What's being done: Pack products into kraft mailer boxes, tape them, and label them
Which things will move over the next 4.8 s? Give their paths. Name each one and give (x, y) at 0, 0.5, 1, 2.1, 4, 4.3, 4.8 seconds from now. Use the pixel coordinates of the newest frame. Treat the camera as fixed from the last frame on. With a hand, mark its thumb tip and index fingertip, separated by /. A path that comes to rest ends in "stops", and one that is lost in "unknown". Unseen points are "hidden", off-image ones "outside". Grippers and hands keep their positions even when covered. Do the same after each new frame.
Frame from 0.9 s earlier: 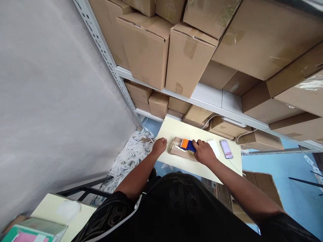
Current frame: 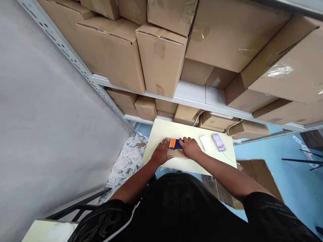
small kraft mailer box: (176, 151) (180, 148) (179, 148) (175, 149) (173, 142) (175, 141) (189, 141)
blue and orange tape dispenser with yellow roll: (176, 144) (210, 152) (204, 162) (196, 156) (196, 156) (195, 157) (208, 157)
left hand: (174, 156)/(170, 140) (173, 156)/(170, 141) (173, 156)/(170, 141) (165, 158)/(163, 145) (162, 141)/(162, 140) (164, 145)/(162, 141) (191, 144)/(188, 144)
right hand: (184, 147)/(180, 140) (216, 156)/(212, 147) (202, 158)/(201, 154) (188, 152)/(186, 153) unknown

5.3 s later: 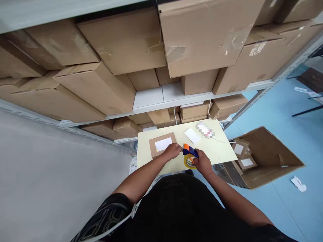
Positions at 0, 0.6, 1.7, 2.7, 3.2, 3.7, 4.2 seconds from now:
small kraft mailer box: (163, 145) (162, 141) (157, 152) (157, 147) (159, 148) (160, 145) (158, 146)
blue and orange tape dispenser with yellow roll: (190, 157) (185, 163) (173, 145) hidden hidden (176, 166) (174, 146)
left hand: (180, 149)/(181, 153) (180, 142)/(181, 141) (159, 168)/(158, 148) (166, 159)/(164, 144) (163, 162)/(164, 146) (168, 153)/(162, 141) (162, 159)/(160, 146)
right hand: (196, 158)/(195, 149) (190, 167)/(191, 162) (176, 146)/(176, 142) unknown

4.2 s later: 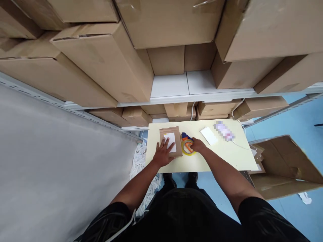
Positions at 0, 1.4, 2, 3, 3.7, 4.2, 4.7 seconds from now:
blue and orange tape dispenser with yellow roll: (188, 145) hidden (204, 162) (204, 155) (184, 83) stops
left hand: (174, 157)/(173, 142) (176, 149)/(174, 135) (165, 142)/(163, 135) (159, 157)/(154, 153) (150, 160)/(151, 156) (161, 152)/(164, 152) (206, 134)/(204, 133)

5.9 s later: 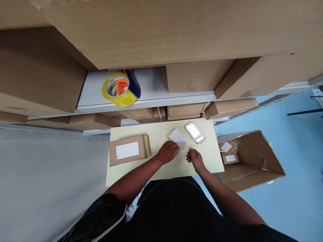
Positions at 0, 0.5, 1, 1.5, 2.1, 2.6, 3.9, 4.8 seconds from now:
white shipping label: (178, 140) (183, 151) (185, 158) (182, 148) (130, 166) (109, 164) (92, 199) (105, 186)
left hand: (178, 149)/(178, 151) (182, 152)/(185, 153) (178, 143)/(184, 137) (171, 143)/(173, 144) (90, 184)/(100, 186) (60, 209)/(85, 195) (25, 239)/(39, 233) (79, 209)/(79, 213)
right hand: (189, 148)/(188, 154) (185, 150)/(186, 154) (187, 160)/(188, 164) (187, 158)/(187, 161) (138, 173)/(132, 168) (87, 188)/(96, 175) (88, 220)/(57, 223) (85, 199)/(93, 200)

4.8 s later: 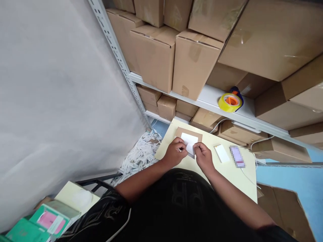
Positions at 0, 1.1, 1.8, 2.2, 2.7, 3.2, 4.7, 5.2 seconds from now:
small kraft mailer box: (189, 139) (189, 139) (187, 139) (186, 139) (186, 145) (188, 145) (186, 144) (200, 145)
white shipping label: (190, 148) (194, 138) (206, 138) (213, 141) (215, 139) (208, 140) (188, 143) (204, 145)
left hand: (184, 150)/(184, 152) (184, 138)/(183, 146) (178, 140)/(178, 135) (177, 145)/(176, 136) (179, 136)/(177, 135) (181, 134)/(180, 135) (181, 139)/(177, 134) (194, 140)/(193, 135)
right hand: (195, 145)/(193, 149) (205, 145)/(204, 143) (211, 144)/(211, 143) (200, 150)/(210, 143) (201, 151)/(212, 142) (209, 147)/(210, 143) (198, 150)/(199, 147) (220, 153)/(217, 152)

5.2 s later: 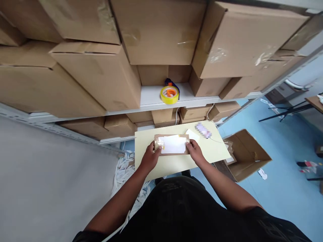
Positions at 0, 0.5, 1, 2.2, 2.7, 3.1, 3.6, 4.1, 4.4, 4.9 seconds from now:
small kraft mailer box: (172, 144) (234, 129) (279, 142) hidden hidden hidden hidden hidden hidden hidden
white shipping label: (173, 145) (234, 129) (279, 142) hidden hidden hidden hidden hidden hidden hidden
left hand: (161, 147)/(158, 141) (222, 123)/(216, 119) (275, 131)/(265, 129) (188, 163)/(188, 165) (199, 170)/(198, 172) (195, 225)/(193, 221) outside outside outside outside
right hand: (188, 142)/(187, 142) (255, 134)/(246, 134) (294, 153)/(285, 153) (208, 131)/(204, 128) (209, 137)/(205, 136) (197, 155)/(192, 152) (175, 226)/(171, 217) outside outside outside

